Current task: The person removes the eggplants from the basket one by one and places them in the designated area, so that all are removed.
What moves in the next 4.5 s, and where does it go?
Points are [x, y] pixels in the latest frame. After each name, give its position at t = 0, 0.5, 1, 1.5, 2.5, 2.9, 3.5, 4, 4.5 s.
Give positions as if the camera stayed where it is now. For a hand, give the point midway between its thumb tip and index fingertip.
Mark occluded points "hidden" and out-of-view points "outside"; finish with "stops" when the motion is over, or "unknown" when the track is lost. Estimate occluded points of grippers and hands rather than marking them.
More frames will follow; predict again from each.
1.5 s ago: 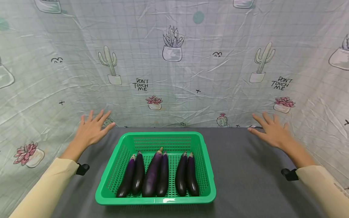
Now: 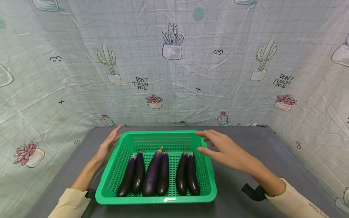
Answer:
left hand: [117, 129] [123, 132] [125, 133] stops
right hand: [194, 142] [160, 143] [135, 147] [123, 155] [115, 165] [118, 159] [121, 159] [122, 162] [119, 170]

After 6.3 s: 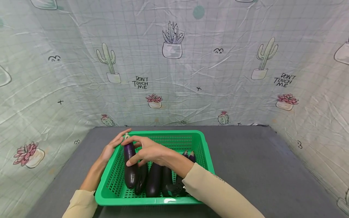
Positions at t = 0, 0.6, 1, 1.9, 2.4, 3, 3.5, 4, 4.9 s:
dark purple eggplant: [130, 163] [148, 154] [174, 143] [214, 132] [222, 133] [221, 141] [220, 143] stops
right hand: [122, 155] [141, 147] [167, 133] [209, 123] [217, 125] [217, 134] [216, 137] stops

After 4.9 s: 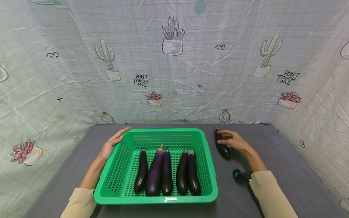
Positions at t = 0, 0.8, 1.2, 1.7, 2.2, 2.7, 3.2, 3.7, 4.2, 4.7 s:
right hand: [217, 137] [217, 137] [218, 137] [220, 135] [220, 126] [203, 121] [171, 125] [152, 135] [140, 148] [135, 153]

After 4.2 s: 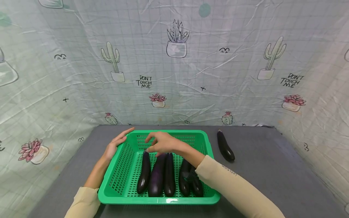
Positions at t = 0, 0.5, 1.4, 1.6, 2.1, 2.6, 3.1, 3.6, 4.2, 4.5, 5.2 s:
dark purple eggplant: [145, 173] [145, 173] [145, 172] [145, 172] [145, 171] [145, 167] [145, 158] [147, 152] [157, 140] [172, 134] [221, 129]
right hand: [144, 148] [139, 154] [138, 163] [138, 164] [138, 164] [136, 159] [136, 151] [138, 144] [148, 133] [164, 127] [218, 121]

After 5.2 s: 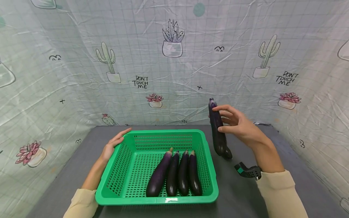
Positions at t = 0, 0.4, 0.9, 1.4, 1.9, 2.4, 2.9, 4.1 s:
dark purple eggplant: [217, 128] [236, 131] [238, 136] [235, 139] [236, 142] [236, 143] [235, 144] [232, 143]
right hand: [214, 120] [232, 124] [234, 128] [231, 131] [232, 133] [231, 134] [230, 134] [226, 136]

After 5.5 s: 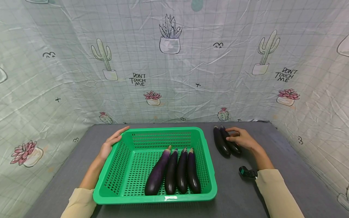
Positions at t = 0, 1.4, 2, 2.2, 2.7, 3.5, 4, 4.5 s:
right hand: [225, 135] [225, 134] [226, 134] [228, 130] [220, 120] [165, 137] [159, 151] [154, 157]

